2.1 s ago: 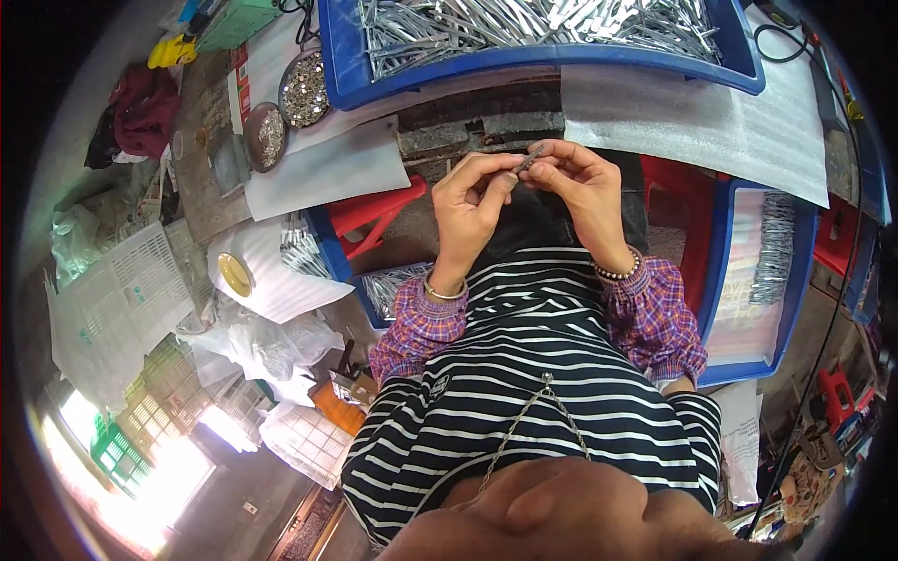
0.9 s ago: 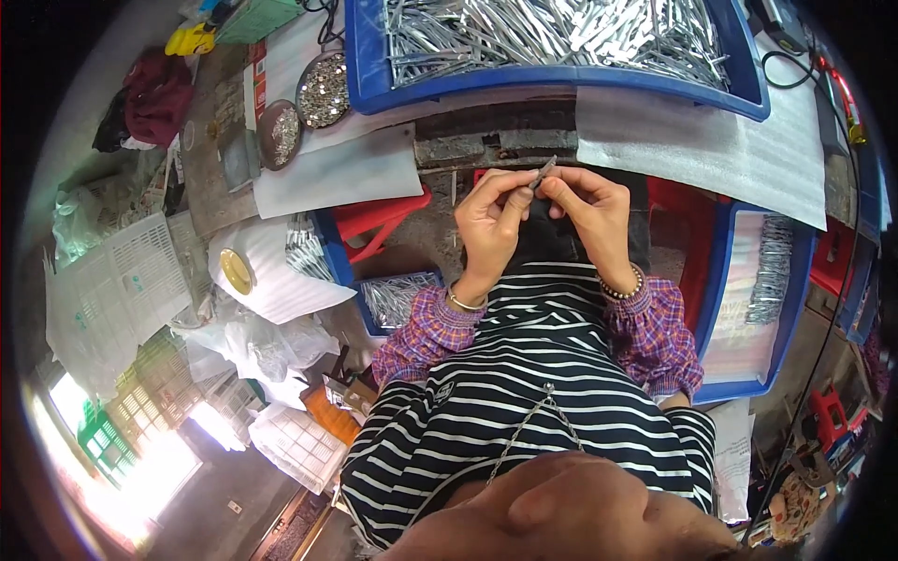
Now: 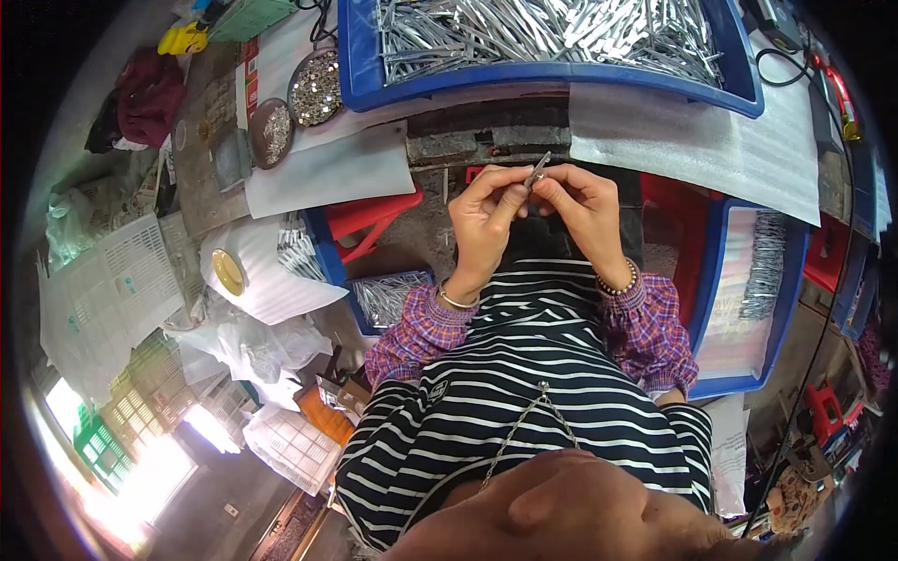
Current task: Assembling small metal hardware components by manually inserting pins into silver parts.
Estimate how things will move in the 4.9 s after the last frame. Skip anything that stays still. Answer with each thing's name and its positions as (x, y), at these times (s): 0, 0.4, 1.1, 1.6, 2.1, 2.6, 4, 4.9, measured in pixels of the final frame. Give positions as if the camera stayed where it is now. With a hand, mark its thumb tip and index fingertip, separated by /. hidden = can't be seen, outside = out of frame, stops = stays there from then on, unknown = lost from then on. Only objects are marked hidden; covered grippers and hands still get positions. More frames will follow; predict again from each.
slim silver metal part: (536, 171) (539, 175) (538, 175) (543, 176) (518, 166) (545, 144) (388, 142) (526, 196)
left hand: (526, 189)/(529, 173) (526, 191)/(532, 175) (526, 188)/(530, 174) (528, 191)/(534, 178) (508, 183)/(508, 170) (485, 184)/(488, 171) (374, 150)/(377, 145) (500, 208)/(508, 195)
right hand: (539, 184)/(533, 176) (543, 183)/(537, 177) (542, 182)/(539, 178) (564, 169)/(563, 160) (578, 171)/(562, 164) (781, 474)/(798, 474) (527, 258)/(507, 240) (526, 207)/(520, 192)

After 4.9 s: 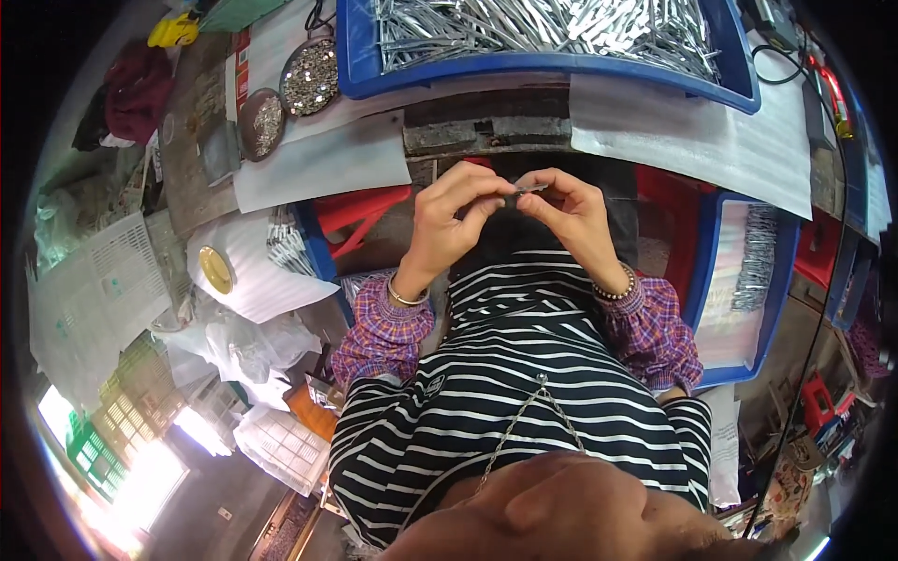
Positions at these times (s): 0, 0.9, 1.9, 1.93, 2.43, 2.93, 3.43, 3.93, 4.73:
slim silver metal part: (525, 191) (215, 188) (553, 186) (551, 186) (560, 188) (556, 183) (672, 236) (744, 333) (737, 315)
left hand: (498, 202)/(507, 190) (185, 184)/(193, 181) (537, 198)/(544, 186) (538, 196)/(543, 184) (548, 209)/(552, 200) (546, 199)/(546, 189) (550, 206)/(555, 195) (552, 210)/(559, 205) (561, 219)/(569, 215)
right hand: (524, 201)/(519, 187) (498, 234)/(487, 228) (565, 190)/(556, 181) (565, 191)/(557, 181) (563, 197)/(564, 196) (561, 190)/(560, 187) (687, 230)/(671, 228) (747, 330)/(744, 324) (718, 308)/(745, 310)

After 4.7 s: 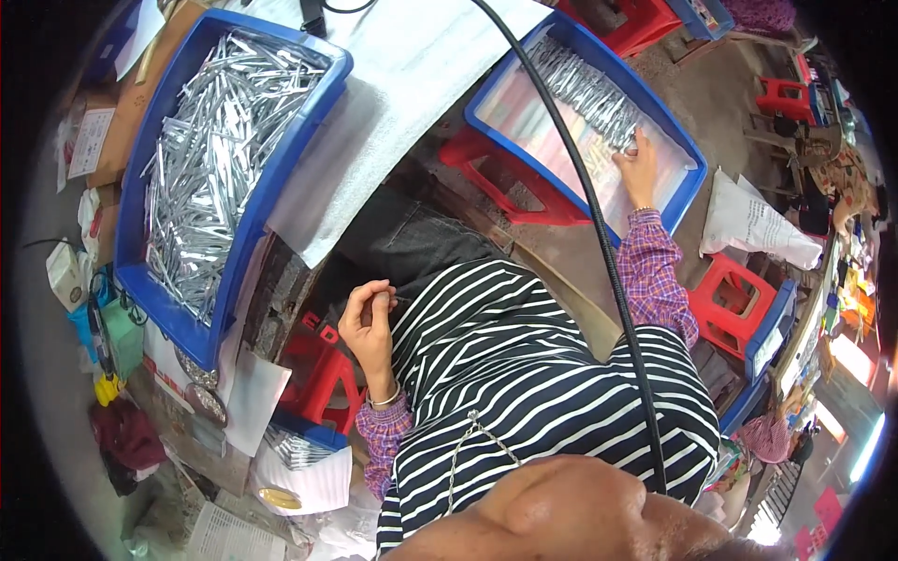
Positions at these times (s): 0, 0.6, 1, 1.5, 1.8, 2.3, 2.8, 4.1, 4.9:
slim silver metal part: hidden hidden hidden hidden hidden (260, 287) (324, 322) (337, 318) (338, 317)
left hand: (379, 294)/(380, 285) (366, 292)/(365, 281) (359, 308)/(355, 298) (359, 306)/(357, 296) (319, 338)/(319, 324) outside/(246, 515) outside (223, 419)/(215, 416) (213, 405)/(208, 404)
right hand: (611, 157)/(632, 130) (562, 135)/(554, 114) (213, 291)/(193, 300) (211, 289)/(206, 290) (190, 289)/(185, 293) (261, 287)/(262, 293) (319, 314)/(319, 323) (335, 310)/(335, 319) (337, 310)/(336, 321)

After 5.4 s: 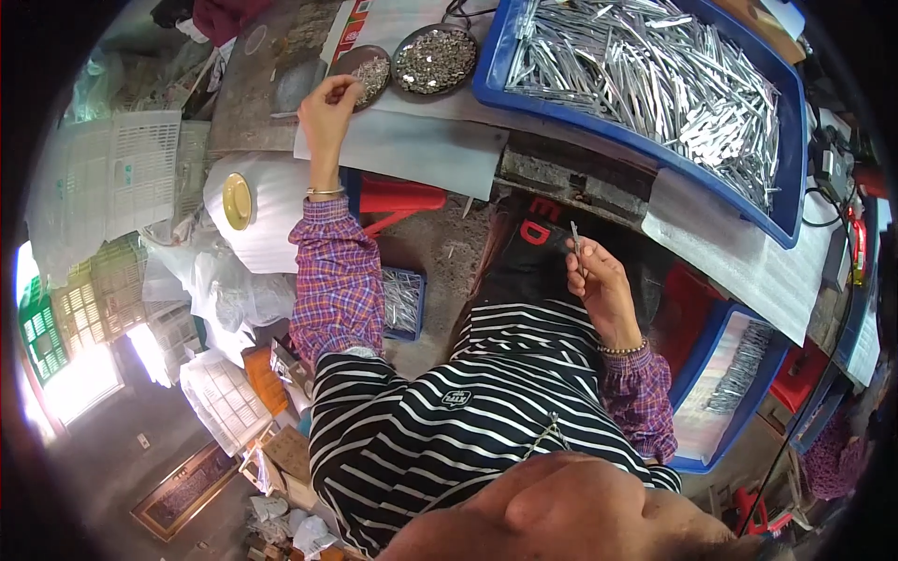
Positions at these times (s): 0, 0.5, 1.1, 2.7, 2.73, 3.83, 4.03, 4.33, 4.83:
slim silver metal part: (577, 249) (577, 250) (592, 249) (599, 253) (599, 253) (613, 244) stops
tiny metal pin: hidden (417, 87) (561, 221) (602, 230) (602, 230) hidden hidden hidden hidden
left hand: (357, 85)/(353, 81) (411, 89)/(408, 84) (547, 218)/(554, 211) (598, 225)/(600, 219) (598, 226)/(600, 220) (598, 243)/(610, 239) (597, 244)/(599, 239) (594, 244)/(593, 234) (599, 246)/(593, 233)

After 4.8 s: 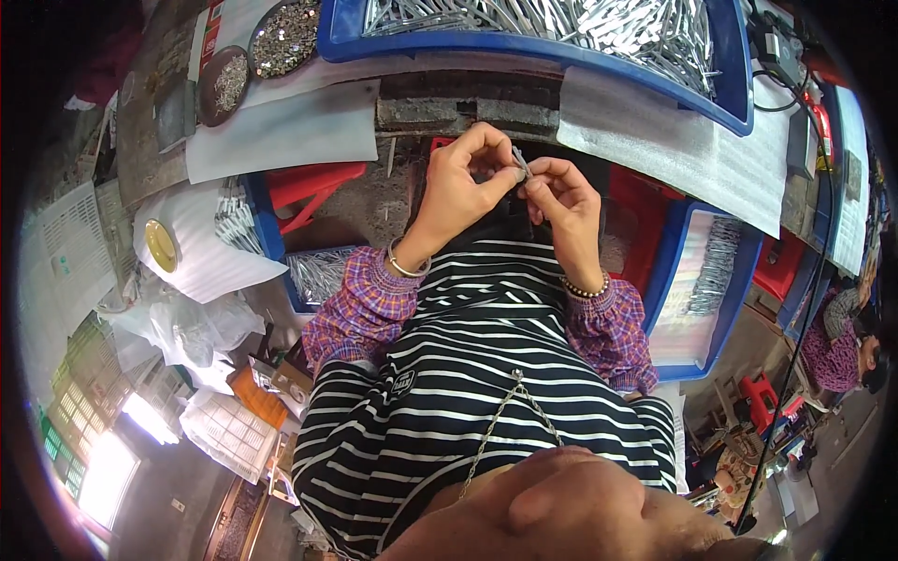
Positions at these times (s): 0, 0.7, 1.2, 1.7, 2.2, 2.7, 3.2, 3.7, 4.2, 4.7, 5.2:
slim silver metal part: (523, 165) (522, 167) (522, 168) (524, 168) (522, 173) (524, 170) (528, 170) (528, 169) (522, 175) (517, 176) (509, 183)
left hand: (516, 173)/(504, 161) (514, 175)/(503, 159) (518, 173)/(514, 152) (522, 176)/(520, 171) (521, 179)/(526, 175) (516, 180)/(520, 179) (518, 177)/(520, 170) (523, 176)/(522, 168) (522, 181)/(525, 182) (517, 181)/(521, 183) (511, 189)/(515, 189)

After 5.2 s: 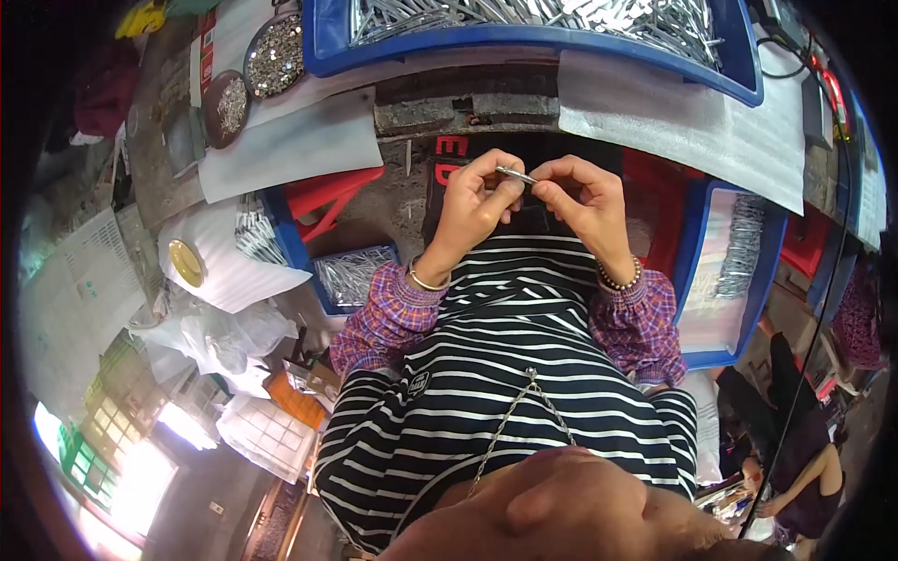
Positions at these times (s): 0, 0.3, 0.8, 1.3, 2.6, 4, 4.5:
left hand: (519, 182)/(523, 181) (525, 184)/(527, 182) (527, 188)/(528, 185) (531, 190)/(531, 188) (525, 182)/(527, 175) (520, 179)/(516, 167) (504, 171)/(506, 164)

